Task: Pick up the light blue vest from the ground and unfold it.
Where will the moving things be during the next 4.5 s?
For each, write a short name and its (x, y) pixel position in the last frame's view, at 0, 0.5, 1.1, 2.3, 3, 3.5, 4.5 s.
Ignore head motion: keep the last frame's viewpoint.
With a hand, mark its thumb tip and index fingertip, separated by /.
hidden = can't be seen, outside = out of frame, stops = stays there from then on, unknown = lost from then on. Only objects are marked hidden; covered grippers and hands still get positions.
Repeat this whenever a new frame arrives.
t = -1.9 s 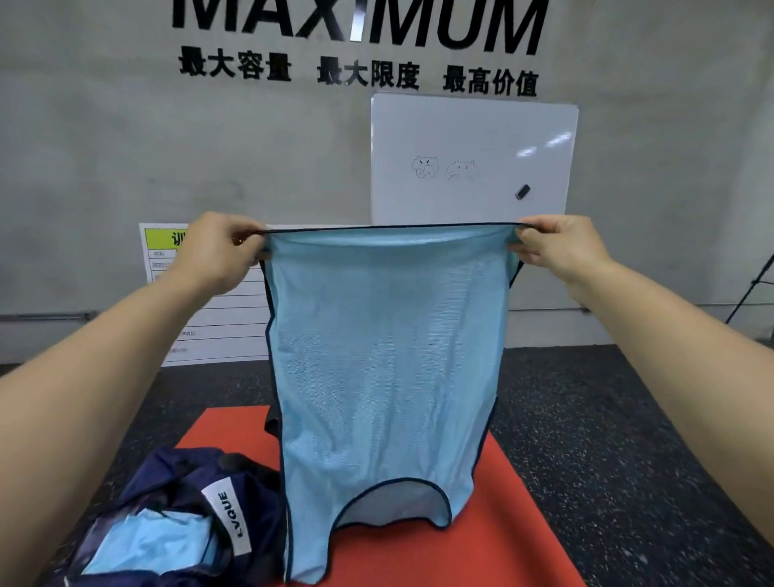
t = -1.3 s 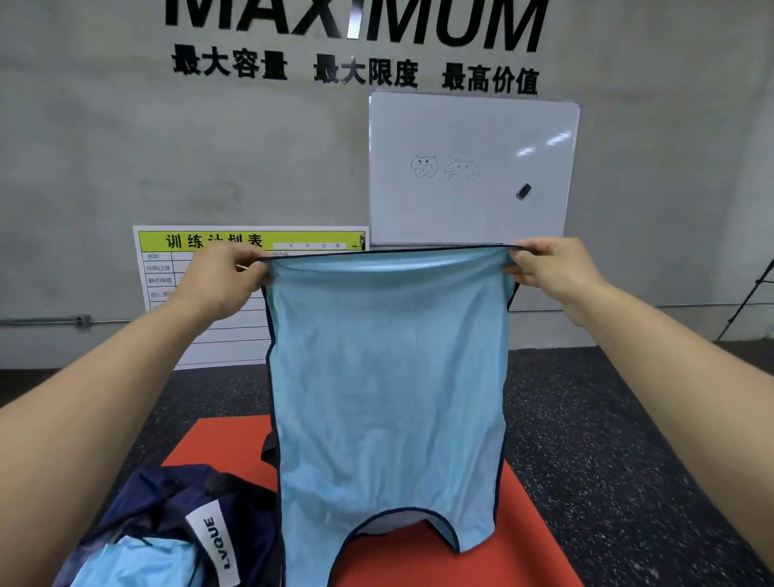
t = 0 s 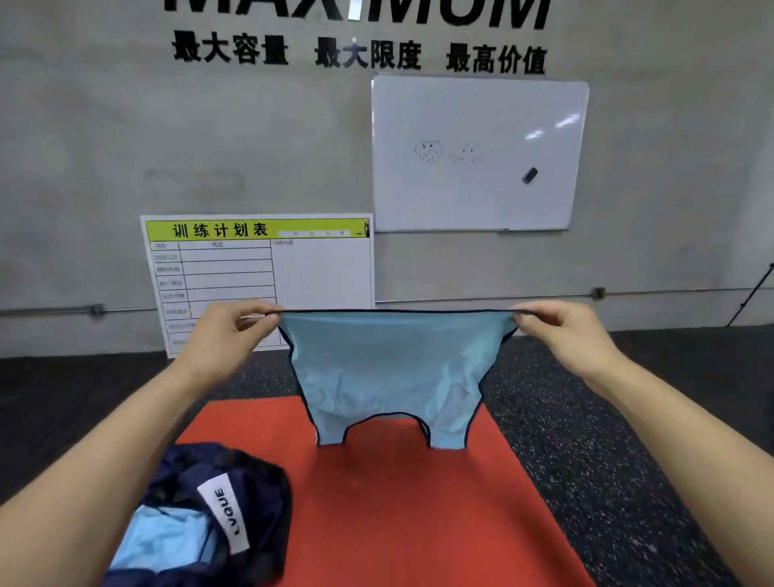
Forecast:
light blue vest with black trim: (391, 369) (396, 585) outside (380, 558) outside outside outside
left hand: (277, 322)/(286, 319) outside outside (316, 502)/(313, 490) outside outside outside
right hand: (517, 320)/(506, 312) outside outside (386, 499)/(381, 495) outside outside outside

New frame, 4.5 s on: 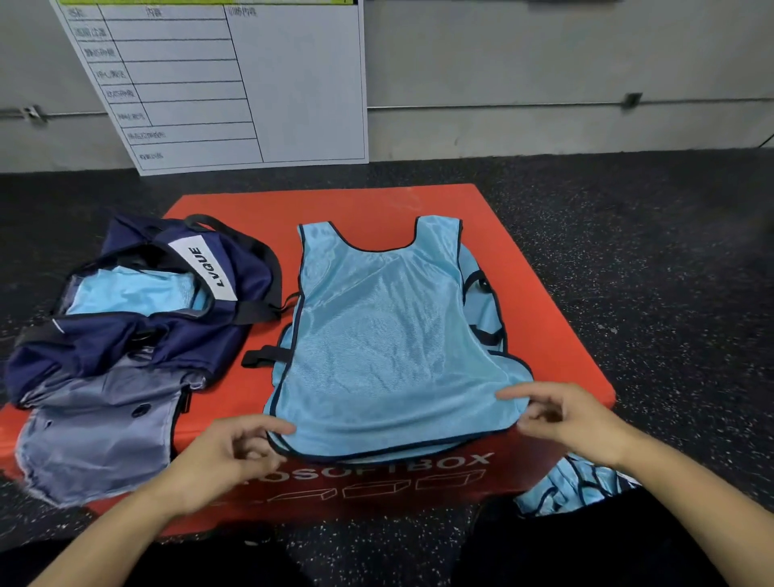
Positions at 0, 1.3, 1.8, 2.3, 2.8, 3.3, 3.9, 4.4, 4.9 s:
light blue vest with black trim: (387, 345) (383, 314) (384, 312) (381, 319) (385, 321) (384, 319) (385, 318) (384, 319) (390, 232)
left hand: (280, 470)/(295, 434) (300, 363)/(298, 351) (307, 363)/(301, 359) (303, 377)/(303, 361) (305, 379)/(309, 362) (306, 380)/(298, 363) (300, 365)/(276, 363) (296, 377)/(307, 379) (223, 202)/(239, 173)
right hand: (518, 432)/(498, 401) (500, 345)/(502, 335) (513, 350)/(493, 342) (511, 361)/(497, 353) (504, 360)/(495, 351) (495, 362)/(500, 359) (493, 354)/(494, 356) (498, 366)/(481, 361) (556, 216)/(538, 168)

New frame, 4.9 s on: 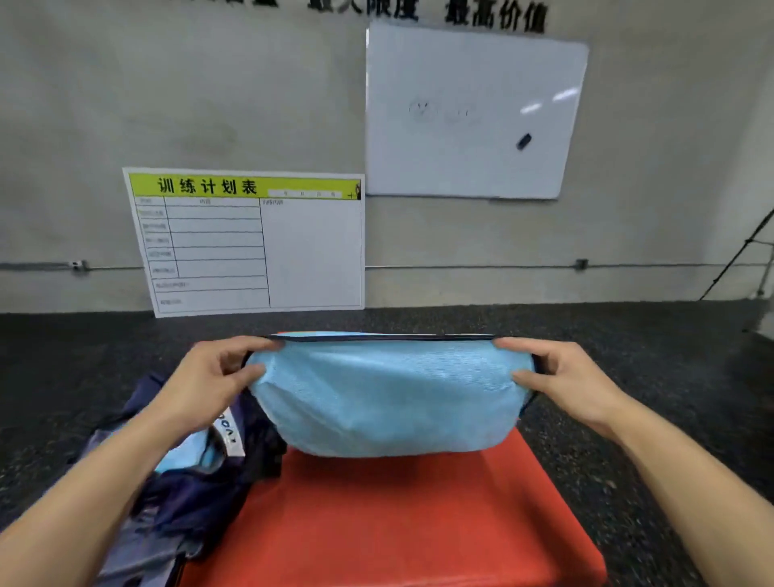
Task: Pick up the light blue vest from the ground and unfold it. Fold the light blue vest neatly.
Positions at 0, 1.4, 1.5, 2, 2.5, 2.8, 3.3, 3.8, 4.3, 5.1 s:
light blue vest with black trim: (389, 393) (419, 247) (417, 272) (391, 306) (393, 225) (389, 300) (396, 438) (399, 468) (391, 466) (400, 472)
left hand: (264, 369)/(282, 351) outside/(244, 18) outside/(270, 81) (286, 152)/(317, 191) (278, 138)/(311, 171) (272, 253)/(306, 289) (281, 482)/(302, 520) (313, 499)/(276, 575) (369, 483)/(353, 453) (347, 462)/(322, 444)
right hand: (515, 381)/(497, 347) (621, 18)/(581, 49) (574, 71)/(547, 99) (485, 182)/(471, 193) (493, 160)/(481, 157) (496, 297)/(480, 294) (507, 504)/(495, 517) (505, 515)/(529, 555) (407, 473)/(414, 446) (461, 453)/(474, 433)

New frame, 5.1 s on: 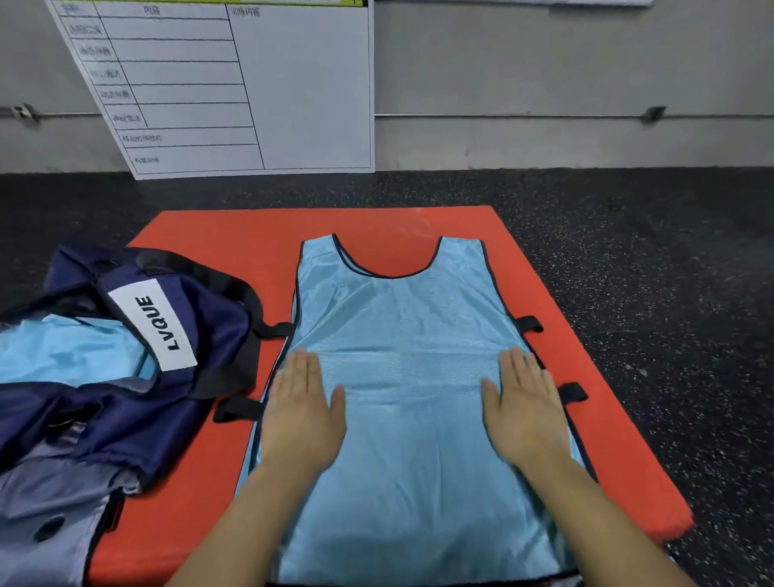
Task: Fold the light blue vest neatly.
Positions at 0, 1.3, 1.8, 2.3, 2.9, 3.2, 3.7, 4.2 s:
light blue vest with black trim: (409, 397) (400, 364) (396, 373) (403, 382) (401, 395) (401, 405) (405, 416) (402, 396)
left hand: (338, 385)/(308, 357) (330, 295)/(305, 275) (327, 290)/(309, 270) (333, 345)/(314, 318) (371, 451)/(354, 404) (347, 492)/(340, 433) (284, 577)/(296, 481) (267, 505)/(282, 473)
right hand: (492, 378)/(509, 350) (460, 293)/(478, 275) (453, 287)/(467, 270) (487, 338)/(501, 320) (440, 432)/(451, 390) (482, 474)/(479, 416) (552, 580)/(536, 470) (577, 489)/(551, 471)

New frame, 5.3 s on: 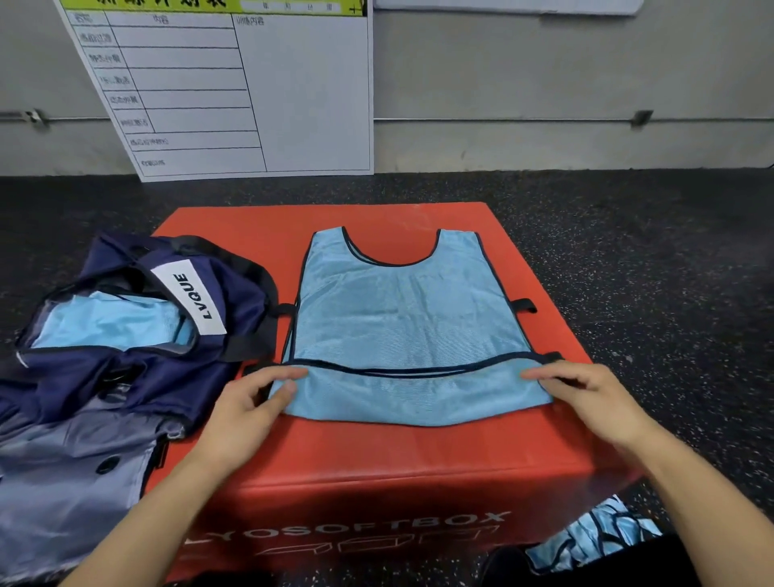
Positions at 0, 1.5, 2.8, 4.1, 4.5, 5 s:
light blue vest with black trim: (403, 339) (413, 392) (410, 340) (404, 328) stops
left hand: (294, 388)/(307, 381) (279, 470)/(300, 440) (300, 307)/(324, 282) (382, 307)/(371, 284) (352, 304)/(334, 290) (339, 301)/(320, 284)
right hand: (540, 386)/(524, 379) (574, 487)/(542, 437) (509, 321)/(491, 287) (412, 302)/(416, 285) (448, 296)/(459, 285) (460, 303)/(475, 285)

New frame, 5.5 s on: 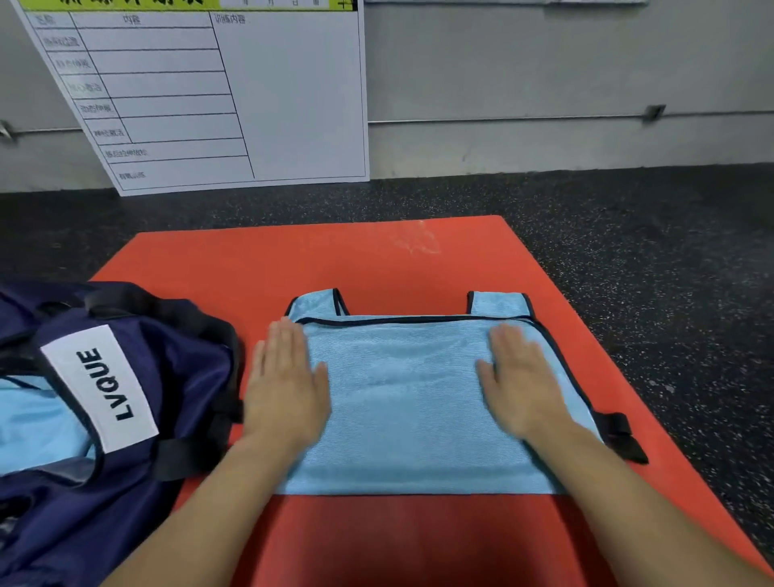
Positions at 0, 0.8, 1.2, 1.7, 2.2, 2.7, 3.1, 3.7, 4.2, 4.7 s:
light blue vest with black trim: (414, 397) (422, 396) (422, 374) (424, 380) (418, 420) (402, 428) (388, 386) (388, 368) (392, 384) (391, 383)
left hand: (317, 360)/(293, 326) (326, 341)/(302, 319) (345, 298)/(326, 281) (352, 344)/(329, 320) (319, 407)/(301, 375) (306, 373)/(280, 349) (320, 316)/(302, 295) (362, 394)/(348, 347) (310, 514)/(330, 444) (300, 521)/(312, 481)
right hand: (480, 356)/(493, 332) (516, 348)/(519, 325) (543, 352)/(532, 332) (565, 379)/(542, 358) (571, 462)/(554, 445) (500, 436)/(487, 389) (458, 384)/(455, 349) (423, 408)/(417, 365) (484, 493)/(459, 428) (492, 489)/(471, 455)

